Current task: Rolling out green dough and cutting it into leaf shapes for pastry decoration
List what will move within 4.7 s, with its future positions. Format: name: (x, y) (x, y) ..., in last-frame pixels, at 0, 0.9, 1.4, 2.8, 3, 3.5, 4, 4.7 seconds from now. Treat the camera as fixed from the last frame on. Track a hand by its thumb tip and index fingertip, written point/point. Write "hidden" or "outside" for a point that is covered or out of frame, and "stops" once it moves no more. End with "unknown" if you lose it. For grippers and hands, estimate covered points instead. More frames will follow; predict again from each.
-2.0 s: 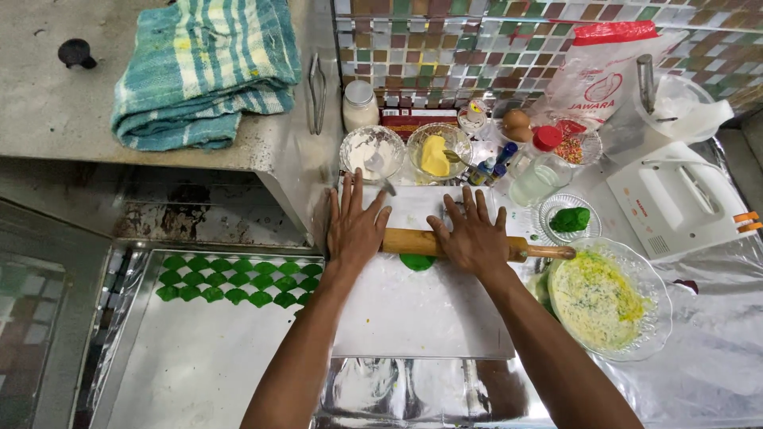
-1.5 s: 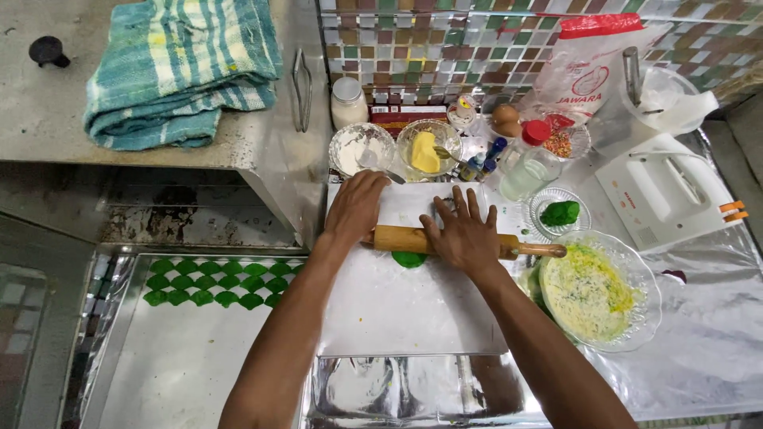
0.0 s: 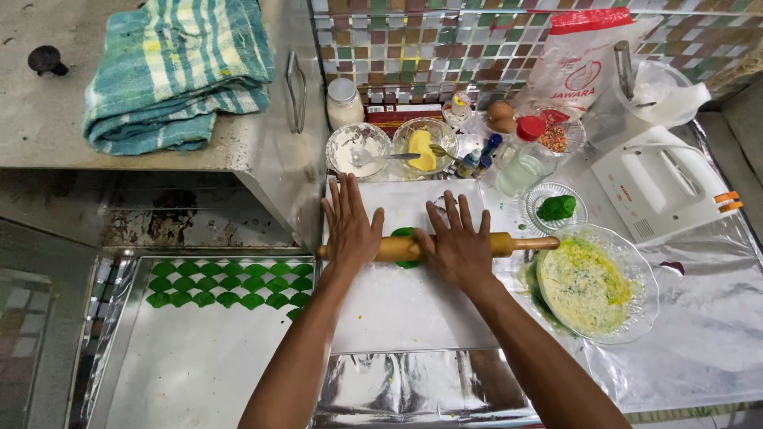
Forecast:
wooden rolling pin: (439, 248) (435, 233) stops
left hand: (381, 211)/(353, 176) (357, 187)/(350, 160) (354, 188)/(349, 166) (356, 194)/(350, 174) (356, 191)/(350, 172) (357, 194)/(350, 176) stops
right hand: (417, 229)/(429, 207) (411, 199)/(424, 184) (411, 202)/(427, 188) (410, 207)/(421, 193) stops

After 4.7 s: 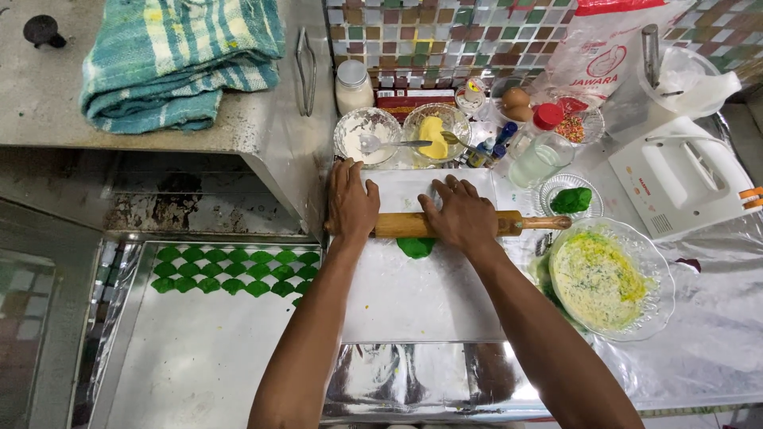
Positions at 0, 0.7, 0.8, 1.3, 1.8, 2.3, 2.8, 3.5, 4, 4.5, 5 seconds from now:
wooden rolling pin: (449, 224) (450, 250) (450, 242) (450, 215) (447, 206) (448, 225) (452, 248) (446, 214) (446, 208) (450, 239) (451, 244)
left hand: (366, 183)/(361, 166) (366, 221)/(367, 198) (366, 210)/(364, 188) (365, 171)/(362, 150) (361, 164)/(358, 144) (363, 182)/(361, 158) (366, 225)/(367, 196) (365, 183)/(367, 153) (362, 171)/(362, 143) (369, 213)/(366, 188) (370, 222)/(359, 195)
right hand: (422, 195)/(434, 183) (422, 254)/(435, 221) (430, 244)/(431, 211) (415, 182)/(428, 172) (415, 164)/(433, 172) (423, 198)/(442, 174) (420, 257)/(448, 217) (414, 180)/(430, 168) (419, 170)/(433, 171) (418, 236)/(437, 203) (417, 252)/(437, 215)

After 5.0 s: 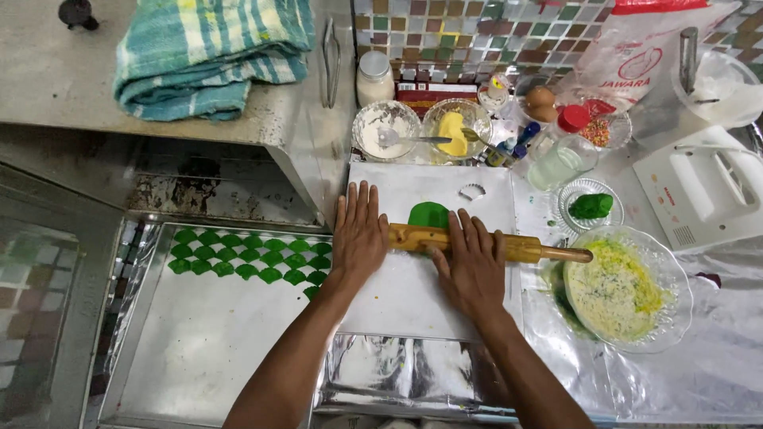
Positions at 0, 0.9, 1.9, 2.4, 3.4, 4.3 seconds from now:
wooden rolling pin: (465, 243) (461, 209) (462, 235) (462, 237) (460, 206) (463, 224)
left hand: (384, 216)/(375, 189) (384, 173)/(378, 137) (385, 213)/(376, 184) (387, 214)/(375, 187) (382, 175)/(374, 137) (383, 200)/(377, 167)
right hand: (430, 249)/(453, 213) (429, 174)/(447, 164) (428, 235)/(449, 202) (429, 241)/(449, 207) (431, 171)/(446, 166) (438, 213)/(462, 184)

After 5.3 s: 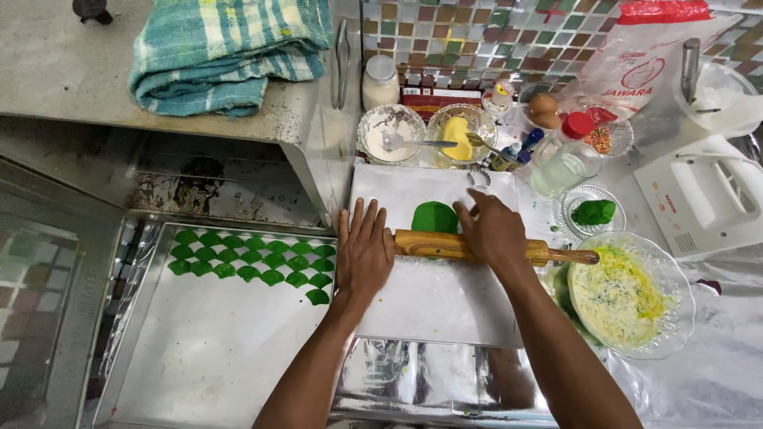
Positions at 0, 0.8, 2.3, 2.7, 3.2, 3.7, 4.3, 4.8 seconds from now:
wooden rolling pin: (471, 248) (474, 267) (477, 206) (477, 199) (480, 228) (482, 256) (485, 280) (483, 282)
left hand: (388, 229)/(385, 210) (383, 225)/(382, 207) (395, 207)/(398, 181) (398, 197)/(399, 174) (387, 236)/(397, 220) (379, 236)/(394, 219) (414, 207)/(412, 195) (432, 203)/(431, 201)
right hand: (460, 207)/(468, 193) (452, 277)/(449, 247) (453, 185)/(454, 178) (455, 174)/(459, 172) (451, 243)/(460, 209) (439, 279)/(456, 241) (452, 254)/(464, 266) (455, 257)/(464, 264)

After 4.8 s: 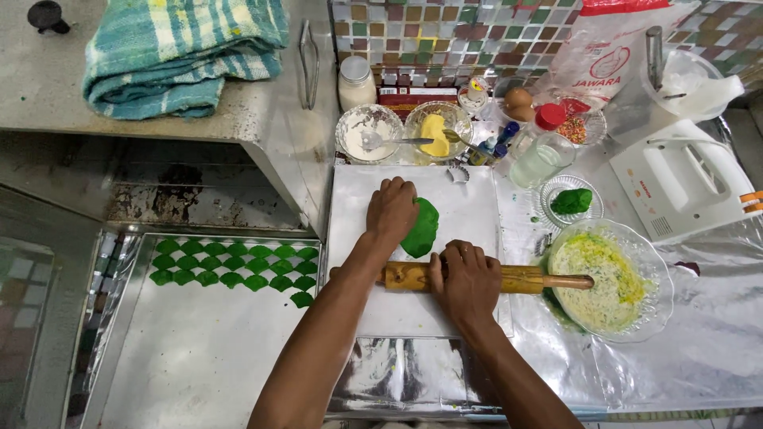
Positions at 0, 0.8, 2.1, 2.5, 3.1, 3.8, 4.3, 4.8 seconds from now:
wooden rolling pin: (465, 278) (465, 278) (463, 278) (464, 278) (463, 274) (457, 233) (456, 219) (455, 212)
left hand: (412, 202)/(412, 200) (421, 200)/(420, 201) (403, 212)/(403, 213) (385, 226)/(386, 218) (379, 223)/(375, 216) (375, 200)/(373, 207) (371, 181)/(367, 190) (371, 169)/(367, 182)
right hand: (436, 254)/(445, 261) (437, 253)/(444, 262) (436, 254)/(442, 261) (436, 254)/(443, 263) (423, 286)/(428, 255) (422, 236)/(425, 216) (423, 188)/(434, 199) (428, 174)/(437, 186)

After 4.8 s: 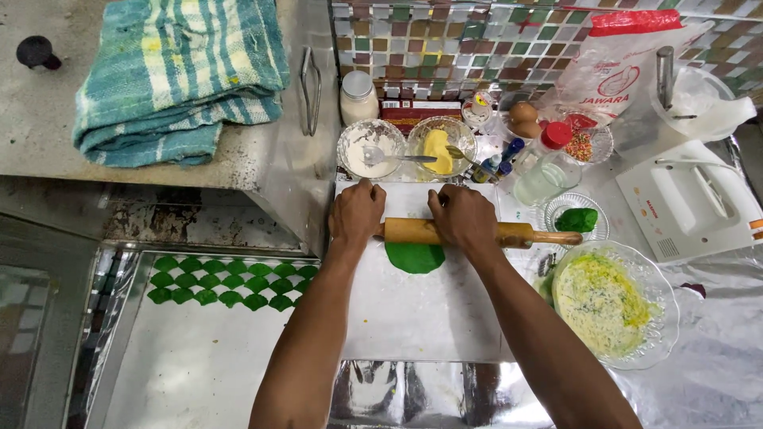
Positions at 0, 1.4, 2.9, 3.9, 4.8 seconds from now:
wooden rolling pin: (459, 232) (455, 267) (452, 226) (451, 217) (451, 251)
left hand: (374, 187)/(369, 199) (369, 231)/(363, 250) (367, 182)/(366, 196) (370, 165)/(367, 181) (368, 210)/(363, 230)
right hand: (432, 194)/(442, 205) (425, 267)/(436, 245) (422, 191)/(430, 195) (426, 171)/(434, 183) (424, 236)/(428, 235)

